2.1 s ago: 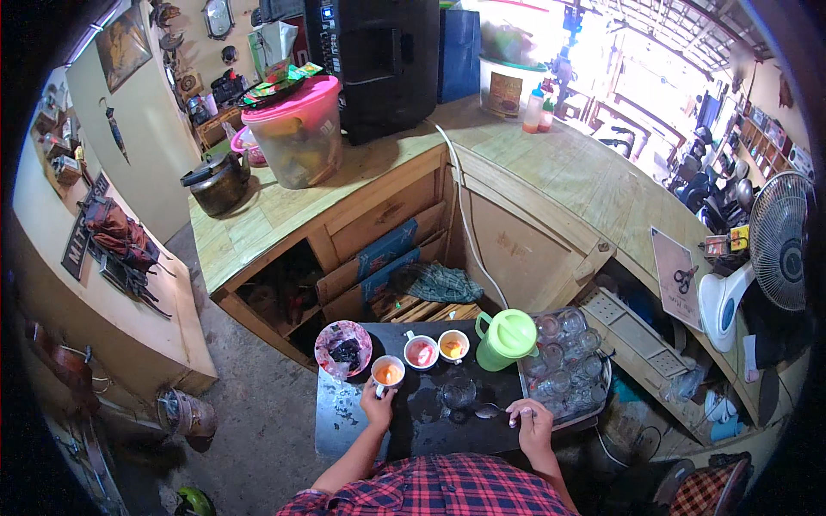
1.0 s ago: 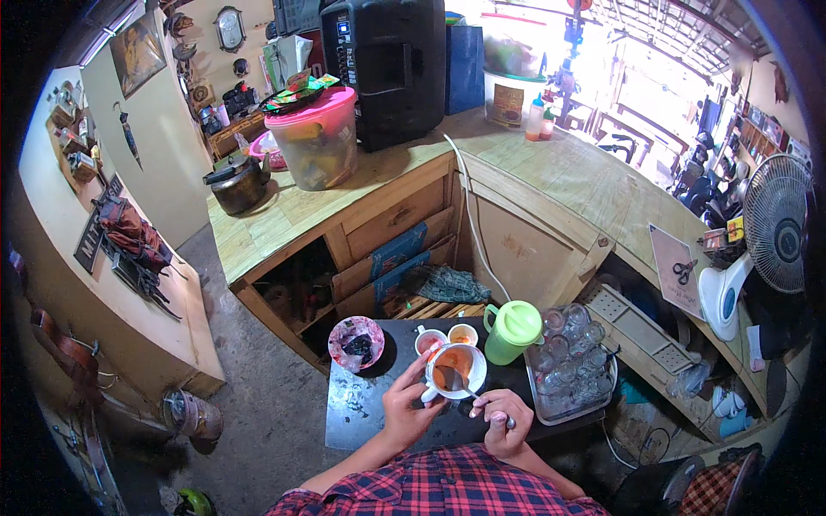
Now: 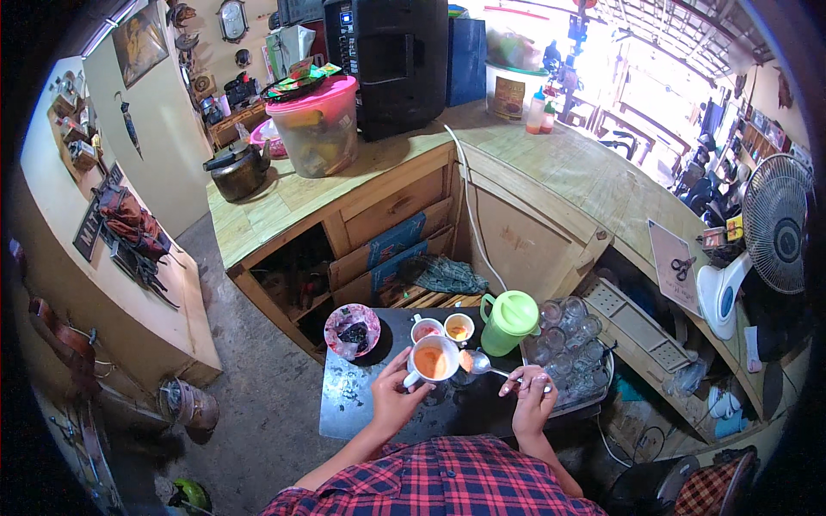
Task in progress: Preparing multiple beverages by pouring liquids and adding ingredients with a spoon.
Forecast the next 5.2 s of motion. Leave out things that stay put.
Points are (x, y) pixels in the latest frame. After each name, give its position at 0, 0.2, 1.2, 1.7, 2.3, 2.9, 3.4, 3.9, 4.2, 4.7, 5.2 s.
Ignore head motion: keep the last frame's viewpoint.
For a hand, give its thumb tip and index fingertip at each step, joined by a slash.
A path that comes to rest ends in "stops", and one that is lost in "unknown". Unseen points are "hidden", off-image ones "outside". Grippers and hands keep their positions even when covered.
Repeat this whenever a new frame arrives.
white cup with orange powder: (434, 359) (415, 359) (408, 358) (429, 349) (444, 358) (439, 357) (407, 361) (394, 351) (393, 340) stops
metal spoon: (492, 369) (493, 373) (481, 381) (499, 354) (468, 362) (467, 363) (478, 377) (495, 381) (497, 389) (525, 399) (548, 413)
left hand: (430, 385)/(414, 389) (414, 386)/(401, 388) (406, 384)/(393, 385) (424, 376)/(409, 380) (437, 385)/(422, 388) (433, 384)/(419, 384) (407, 380)/(394, 383) (396, 366)/(389, 370) (398, 362)/(387, 357) (493, 344)/(471, 307) (515, 350)/(491, 335)
right hand: (541, 372)/(522, 385) (532, 377)/(515, 386) (481, 407)/(482, 404) (559, 383)/(533, 385) (516, 391)/(489, 389) (526, 366)/(496, 378) (490, 393)/(488, 395) (512, 392)/(502, 396) (520, 397)/(506, 401) (562, 413)/(540, 415) (585, 432)/(563, 431)

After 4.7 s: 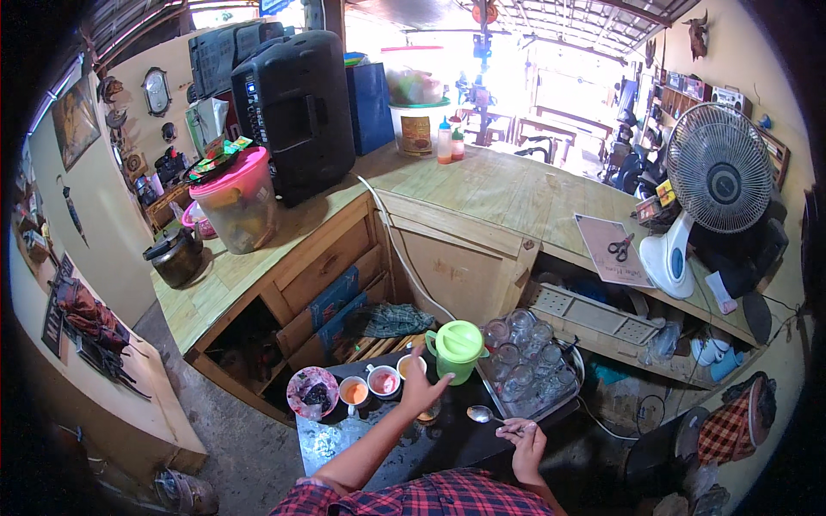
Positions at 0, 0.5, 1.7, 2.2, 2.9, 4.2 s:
metal spoon: (492, 418) (520, 424) (566, 414) (536, 403) (469, 406) (466, 408)
green lidded pitcher: (457, 351) (455, 349) (487, 427) (434, 457) (379, 432) (382, 423)
left hand: (447, 374)/(416, 345) (472, 374)/(446, 366) (479, 424)/(484, 404) (426, 463)/(422, 441) (369, 443)/(355, 432) (387, 426)/(360, 415)
right hand: (533, 421)/(512, 428) (563, 430)/(542, 435) (608, 427)/(587, 428) (581, 407)/(562, 412) (518, 402)/(498, 412) (509, 405)/(489, 416)

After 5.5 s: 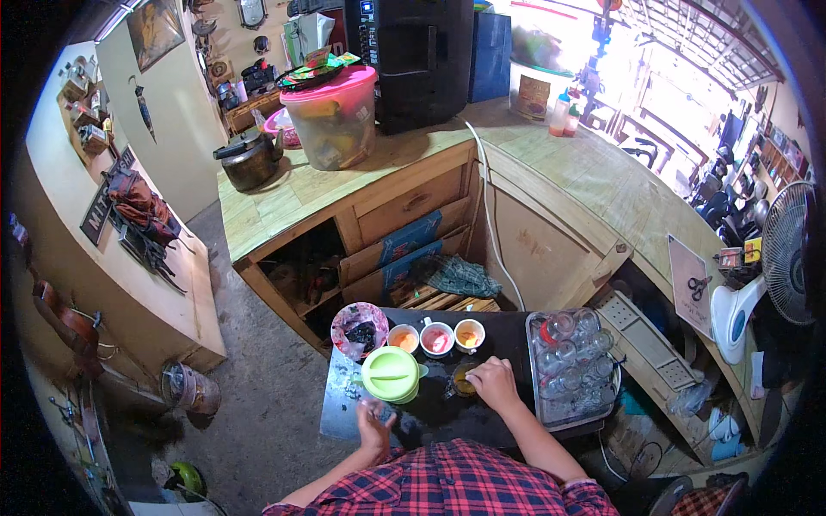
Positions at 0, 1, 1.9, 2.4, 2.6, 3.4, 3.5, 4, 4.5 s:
left hand: (374, 403)/(377, 400) (461, 403)/(451, 398) (445, 399)/(443, 396) stops

